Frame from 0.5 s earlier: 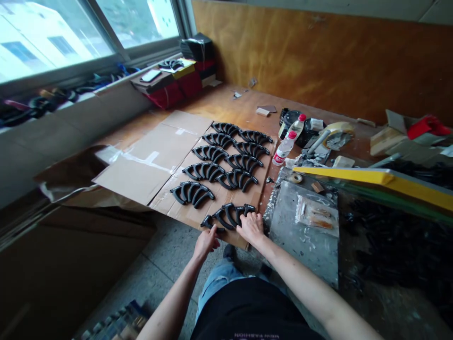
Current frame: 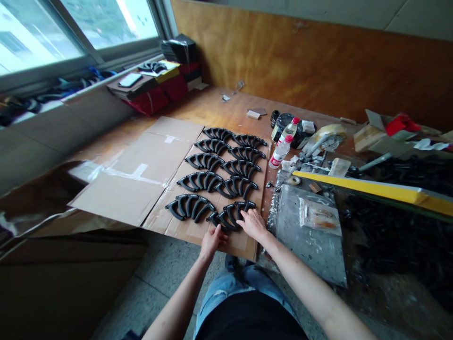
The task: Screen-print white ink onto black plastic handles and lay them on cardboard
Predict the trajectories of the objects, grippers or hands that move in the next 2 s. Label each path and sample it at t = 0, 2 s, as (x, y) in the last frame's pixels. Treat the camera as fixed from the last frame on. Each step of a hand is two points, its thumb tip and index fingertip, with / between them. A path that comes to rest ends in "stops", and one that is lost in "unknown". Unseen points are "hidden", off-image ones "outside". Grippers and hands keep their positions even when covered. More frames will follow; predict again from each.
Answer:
folding cardboard sheet: (176, 178) (119, 158)
left hand: (220, 224)/(222, 233) (107, 214)/(103, 209)
right hand: (239, 221)/(241, 214) (211, 173)/(213, 173)

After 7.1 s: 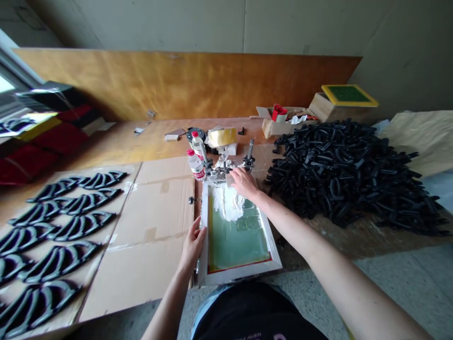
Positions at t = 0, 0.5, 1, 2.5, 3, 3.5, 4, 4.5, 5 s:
yellow-edged printing screen frame: (236, 227) (235, 226) (236, 226) (222, 180) (231, 191) (236, 227) (236, 224) (236, 219) (226, 183)
small ink squeegee: (231, 177) (229, 200) (232, 210) (233, 164) (233, 164) (231, 182) (232, 204) (232, 166) (232, 166)
black plastic handle: hidden hidden hidden (264, 200) (235, 209) hidden hidden hidden (232, 206)
left hand: (207, 227)/(201, 218) (206, 226)/(203, 220) (206, 226)/(203, 220) (180, 226)/(176, 234) (181, 190)/(190, 183) (206, 229)/(201, 221) (205, 228)/(202, 222) (186, 212)/(197, 210) (225, 215)/(231, 218)
right hand: (233, 184)/(231, 174) (236, 203)/(234, 204) (234, 212)/(232, 211) (262, 203)/(260, 199) (240, 213)/(238, 209) (231, 188)/(229, 182) (238, 207)/(235, 209) (243, 167)/(242, 157) (235, 217)/(236, 214)

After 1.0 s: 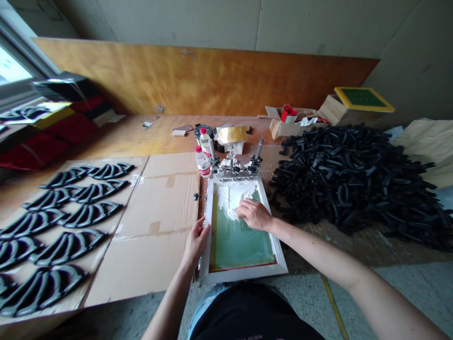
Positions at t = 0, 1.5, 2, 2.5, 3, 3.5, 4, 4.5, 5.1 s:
yellow-edged printing screen frame: (241, 226) (228, 179) (238, 190) (240, 227) (240, 224) (243, 219) (236, 183) stops
small ink squeegee: (237, 210) (241, 164) (241, 164) (238, 181) (238, 204) (241, 166) stops
black plastic handle: hidden (270, 201) (240, 209) hidden hidden hidden (237, 206) hidden hidden
left hand: (211, 224)/(207, 218) (186, 222)/(181, 230) (191, 187)/(198, 181) (210, 227)/(205, 219) (210, 226)/(206, 220) (193, 209)/(203, 207) (230, 214)/(236, 217) unknown
right hand: (239, 212)/(237, 211) (267, 205)/(265, 201) (245, 213)/(243, 209) (237, 188)/(235, 182) (243, 207)/(240, 209) (250, 167)/(250, 157) (239, 217)/(240, 214) (276, 192)/(276, 191) (250, 208)/(246, 204)

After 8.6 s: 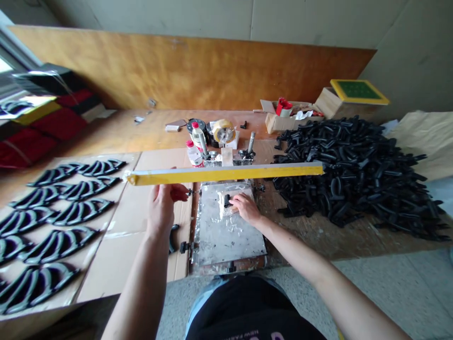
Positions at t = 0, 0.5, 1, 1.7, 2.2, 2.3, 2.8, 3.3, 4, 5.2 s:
yellow-edged printing screen frame: (226, 173) (233, 220) (232, 216) (231, 214) (222, 174) (222, 174) (222, 174) (228, 173) (231, 218) (234, 177)
small ink squeegee: (227, 157) (227, 157) (228, 202) (227, 158) (227, 158) (227, 158) (227, 158) (227, 158) (226, 181) (227, 157)
black plastic handle: (231, 201) hidden hidden hidden (223, 202) (206, 220) (141, 257) stops
black plastic handle: hidden hidden hidden hidden hidden hidden (285, 202) (232, 202) hidden (233, 201)
left hand: (168, 176)/(181, 179) (196, 224)/(195, 216) (201, 226)/(199, 219) (180, 210)/(192, 206) (217, 211)/(222, 212) (213, 224)/(218, 226) (151, 257)/(152, 270) (171, 173)/(187, 185) (202, 223)/(199, 215) (176, 179)/(188, 175)
right hand: (232, 206)/(227, 204) (251, 175)/(251, 162) (237, 203)/(234, 206) (244, 159)/(243, 152) (227, 212)/(227, 209) (220, 229)/(218, 225) (285, 205)/(283, 203) (237, 205)/(231, 203) (229, 186)/(225, 184) (247, 194)/(246, 187)

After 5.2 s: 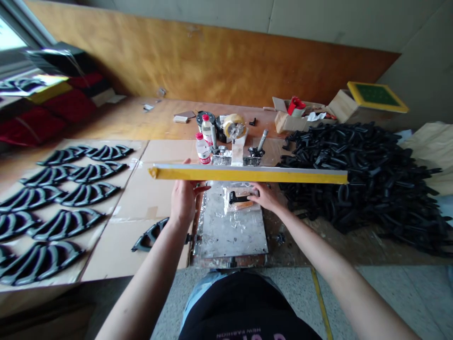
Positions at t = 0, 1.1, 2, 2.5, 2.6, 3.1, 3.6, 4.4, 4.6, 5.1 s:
yellow-edged printing screen frame: (244, 174) (233, 169) (236, 214) (237, 212) (237, 212) (241, 206) (247, 164) stops
small ink squeegee: (237, 153) (237, 153) (236, 173) (234, 195) (236, 203) (237, 153) stops
black plastic handle: (176, 227) (176, 227) (176, 227) (176, 227) (176, 227) (176, 227) (176, 227) (169, 225) (168, 224) (167, 214)
black plastic handle: (239, 198) hidden (137, 252) stops
black plastic handle: hidden (248, 198) hidden hidden hidden hidden (238, 198) (94, 276) (102, 266) (99, 242)
right hand: (254, 192)/(253, 185) (249, 202)/(246, 199) (236, 178)/(234, 172) (241, 200)/(236, 202) (241, 202)/(236, 203) (257, 159)/(256, 148) (246, 203)/(244, 199) (171, 239)/(166, 234) (170, 240)/(163, 233) (165, 230)/(160, 224)

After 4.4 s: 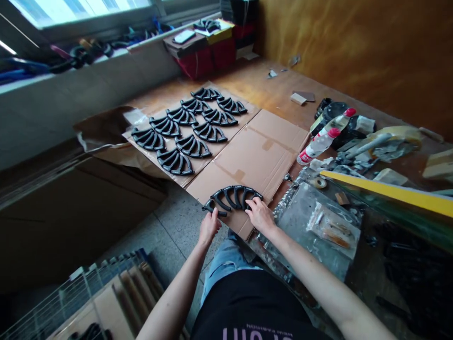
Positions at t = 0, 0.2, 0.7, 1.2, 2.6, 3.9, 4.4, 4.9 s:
black plastic handle: (252, 198) (251, 196) (253, 187) (252, 187) (258, 194) stops
black plastic handle: (244, 196) (244, 196) (244, 196) (242, 184) (264, 123) (273, 119) stops
black plastic handle: (236, 196) (236, 196) (236, 196) (234, 182) (258, 117) (270, 115) stops
black plastic handle: (228, 197) (228, 197) (228, 197) (225, 181) (253, 111) (270, 113) stops
black plastic handle: (219, 201) (219, 201) (219, 201) (219, 182) (249, 102) hidden (280, 116) (280, 116)
black plastic handle: (213, 209) (213, 201) (218, 183) (213, 176) (244, 89) hidden (276, 115) (276, 115)
black plastic handle: hidden hidden hidden hidden hidden hidden (387, 298) (381, 264)
left hand: (218, 208)/(219, 219) (220, 206)/(220, 217) (221, 191)/(221, 201) (220, 187)/(219, 196) (260, 129)/(256, 123) unknown
right hand: (247, 211)/(245, 203) (245, 210)/(243, 200) (245, 199)/(243, 191) (245, 200)/(243, 190) (242, 176)/(238, 169) (379, 264)/(371, 256) (376, 293)/(391, 289) (374, 265)/(379, 261)

